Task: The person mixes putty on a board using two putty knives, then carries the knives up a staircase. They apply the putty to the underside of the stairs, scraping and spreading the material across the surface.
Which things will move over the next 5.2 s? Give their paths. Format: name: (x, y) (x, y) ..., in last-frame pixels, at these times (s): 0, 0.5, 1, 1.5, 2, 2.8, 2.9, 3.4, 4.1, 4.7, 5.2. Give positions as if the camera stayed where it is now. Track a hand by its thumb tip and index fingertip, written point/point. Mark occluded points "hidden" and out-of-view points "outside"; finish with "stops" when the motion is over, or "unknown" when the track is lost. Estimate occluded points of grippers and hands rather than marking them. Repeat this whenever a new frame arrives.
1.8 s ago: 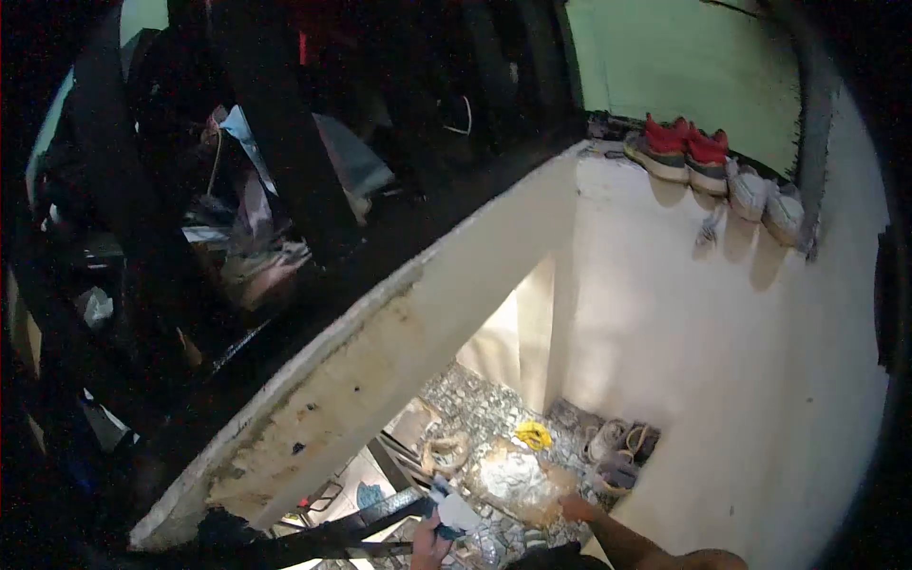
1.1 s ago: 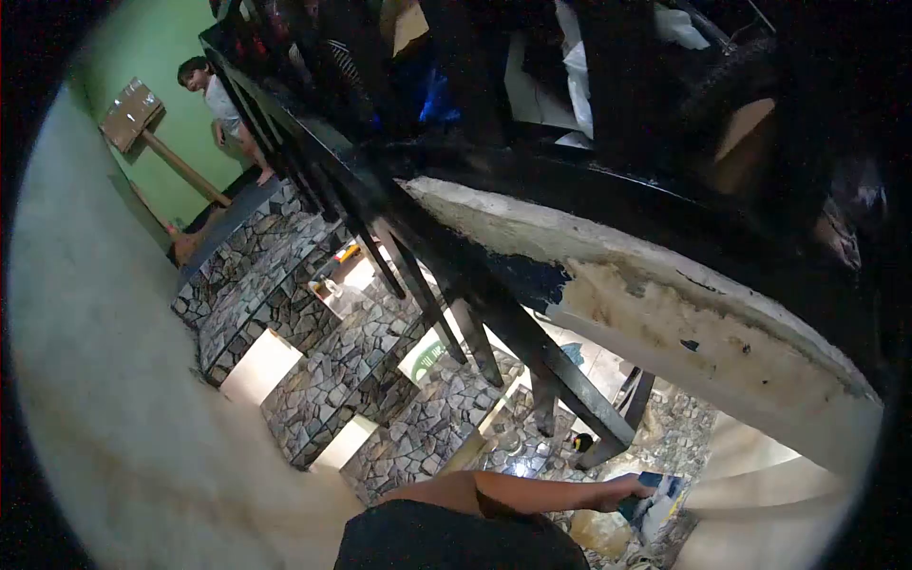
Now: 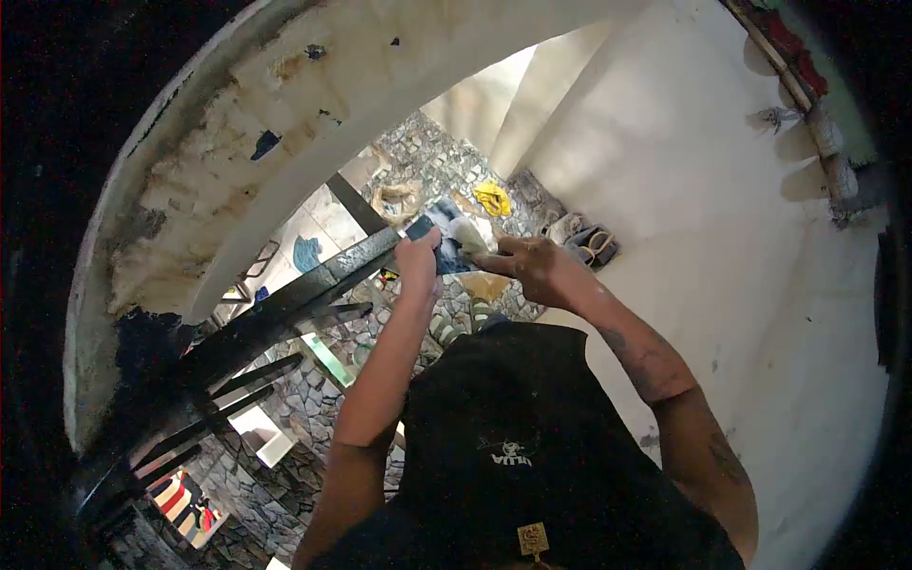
blue steel putty knife: (445, 237) (419, 267) (364, 304) (353, 294) (360, 316) (348, 321) (350, 323) (351, 296) (341, 288) (355, 269) (344, 360)
dark steel putty knife: (482, 256) (588, 95) (522, 18) (335, 93) (599, 52) (404, 76) (357, 106) (433, 245) (450, 248) (407, 361) (571, 33)
left hand: (433, 226)/(435, 228) (402, 262)/(406, 258) (344, 302)/(350, 292) (333, 288)/(337, 285) (338, 315)/(347, 304) (324, 323)/(334, 311) (325, 326)/(334, 312) (325, 303)/(328, 284) (319, 295)/(328, 288) (341, 295)/(336, 290) (314, 367)/(322, 354)
right hand: (526, 270)/(480, 262) (592, 105)/(598, 77) (515, 40)/(531, 9) (331, 136)/(354, 63) (593, 64)/(618, 44) (389, 109)/(417, 55) (354, 138)/(371, 79) (448, 282)/(434, 215) (469, 273)/(438, 248) (428, 355)/(383, 367) (577, 50)/(586, 11)

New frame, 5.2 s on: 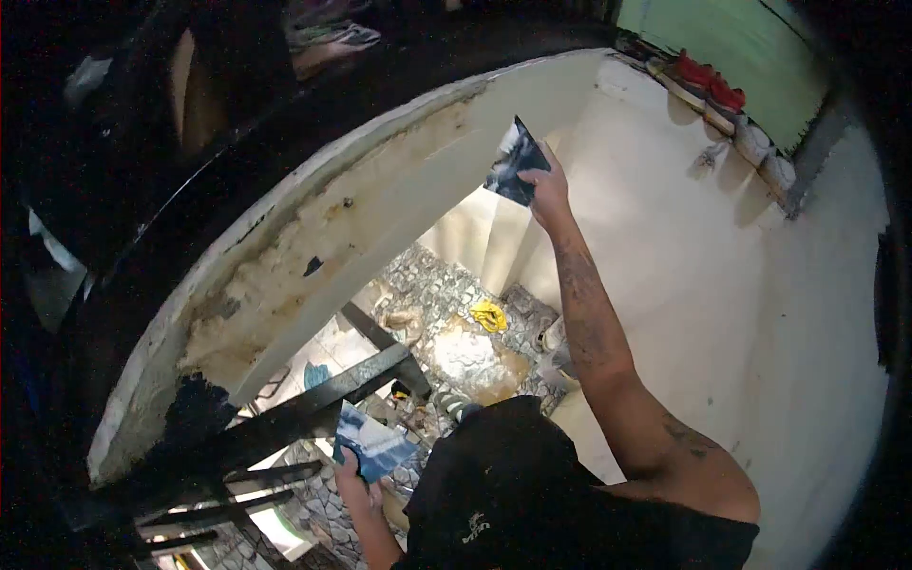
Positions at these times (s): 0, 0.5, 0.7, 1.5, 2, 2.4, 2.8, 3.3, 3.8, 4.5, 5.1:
blue steel putty knife: (370, 443) (367, 415) (364, 406) (360, 419) (367, 407) (362, 403) (355, 380) (383, 389) (394, 380) (399, 398) (375, 417)
dark steel putty knife: (516, 162) (480, 107) (444, 133) (540, 137) (459, 141) (393, 251) (411, 357) hidden hidden (526, 138) (381, 226)
left hand: (345, 447)/(351, 440) (340, 414)/(348, 411) (336, 402)/(345, 395) (331, 422)/(342, 409) (339, 408)/(348, 397) (344, 408)/(345, 394) (332, 386)/(333, 375) (394, 412)/(379, 392) (375, 395)/(366, 379) (383, 398)/(385, 386) (354, 419)/(365, 411)
right hand: (521, 175)/(524, 140) (476, 126)/(488, 98) (437, 153)/(456, 114) (536, 140)/(546, 116) (446, 166)/(474, 124) (398, 280)/(393, 230) (419, 371)/(402, 342) (471, 378)/(455, 355) (443, 336)/(423, 306) (522, 150)/(534, 129) (384, 252)/(394, 198)

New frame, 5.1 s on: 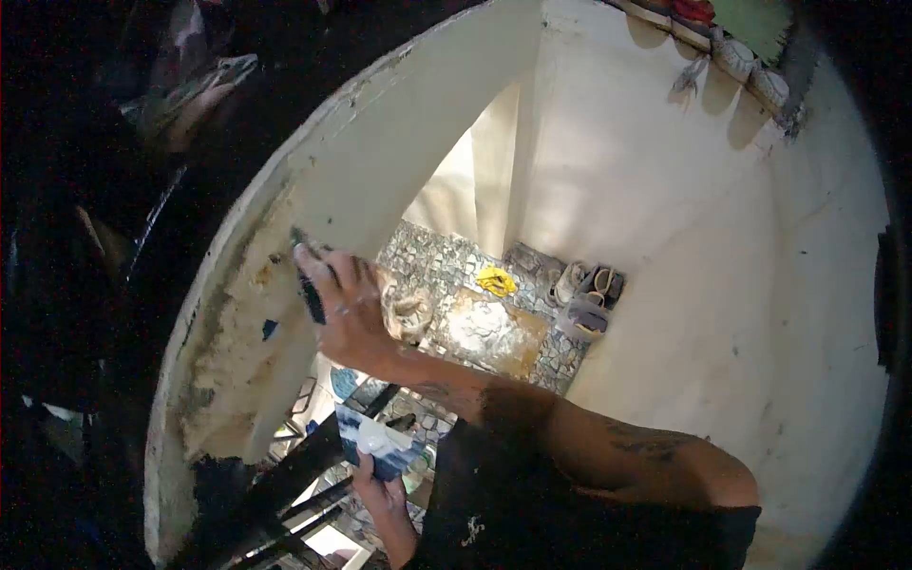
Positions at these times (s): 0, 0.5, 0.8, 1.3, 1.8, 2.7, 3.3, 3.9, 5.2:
blue steel putty knife: (378, 445) (375, 418) (386, 405) (401, 405) (389, 420) (358, 393) (379, 389) (390, 411) (374, 418)
dark steel putty knife: (308, 278) (419, 385) (448, 388) (498, 76) (384, 115) (395, 387) (421, 383) (477, 126) (452, 76)
left hand: (357, 452)/(368, 440) (363, 427)/(357, 415) (371, 414)/(367, 403) (388, 413)/(381, 397) (378, 427)/(379, 418) (344, 405)/(339, 391) (361, 395)/(365, 389) (370, 412)/(370, 407) (352, 421)/(357, 412)
right hand: (323, 300)/(310, 245) (440, 411)/(409, 367) (440, 388)/(425, 377) (486, 87)/(494, 65) (383, 146)/(391, 89) (414, 406)/(388, 383) (451, 396)/(403, 405) (485, 142)/(475, 104) (446, 93)/(460, 63)

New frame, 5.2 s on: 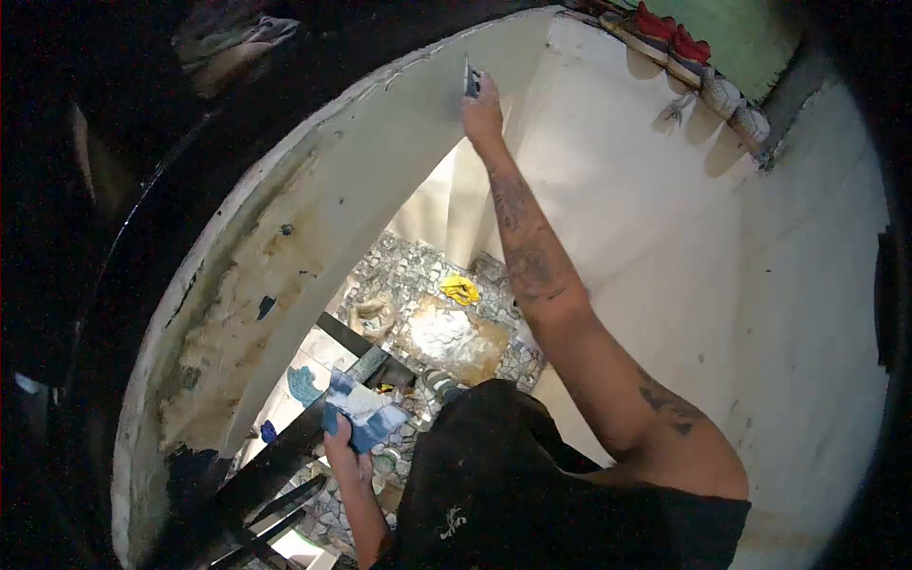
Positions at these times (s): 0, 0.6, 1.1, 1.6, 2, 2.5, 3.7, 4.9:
blue steel putty knife: (362, 412) (372, 416) (364, 379) (363, 379) (383, 402) (375, 417) (379, 424) (347, 393)
dark steel putty knife: (470, 81) (286, 279) (420, 354) (445, 328) (497, 125) (434, 115) (395, 115) (404, 373)
left hand: (339, 415)/(343, 406) (350, 407)/(356, 399) (346, 387)/(344, 374) (344, 393)/(341, 380) (364, 403)/(362, 396) (357, 418)/(355, 413) (357, 429)/(353, 417) (339, 402)/(333, 396)
right hand: (462, 97)/(479, 70) (295, 299)/(282, 227) (431, 378)/(417, 344) (459, 341)/(432, 315) (492, 132)/(501, 109) (428, 150)/(444, 104) (393, 148)/(415, 88) (432, 387)/(397, 383)

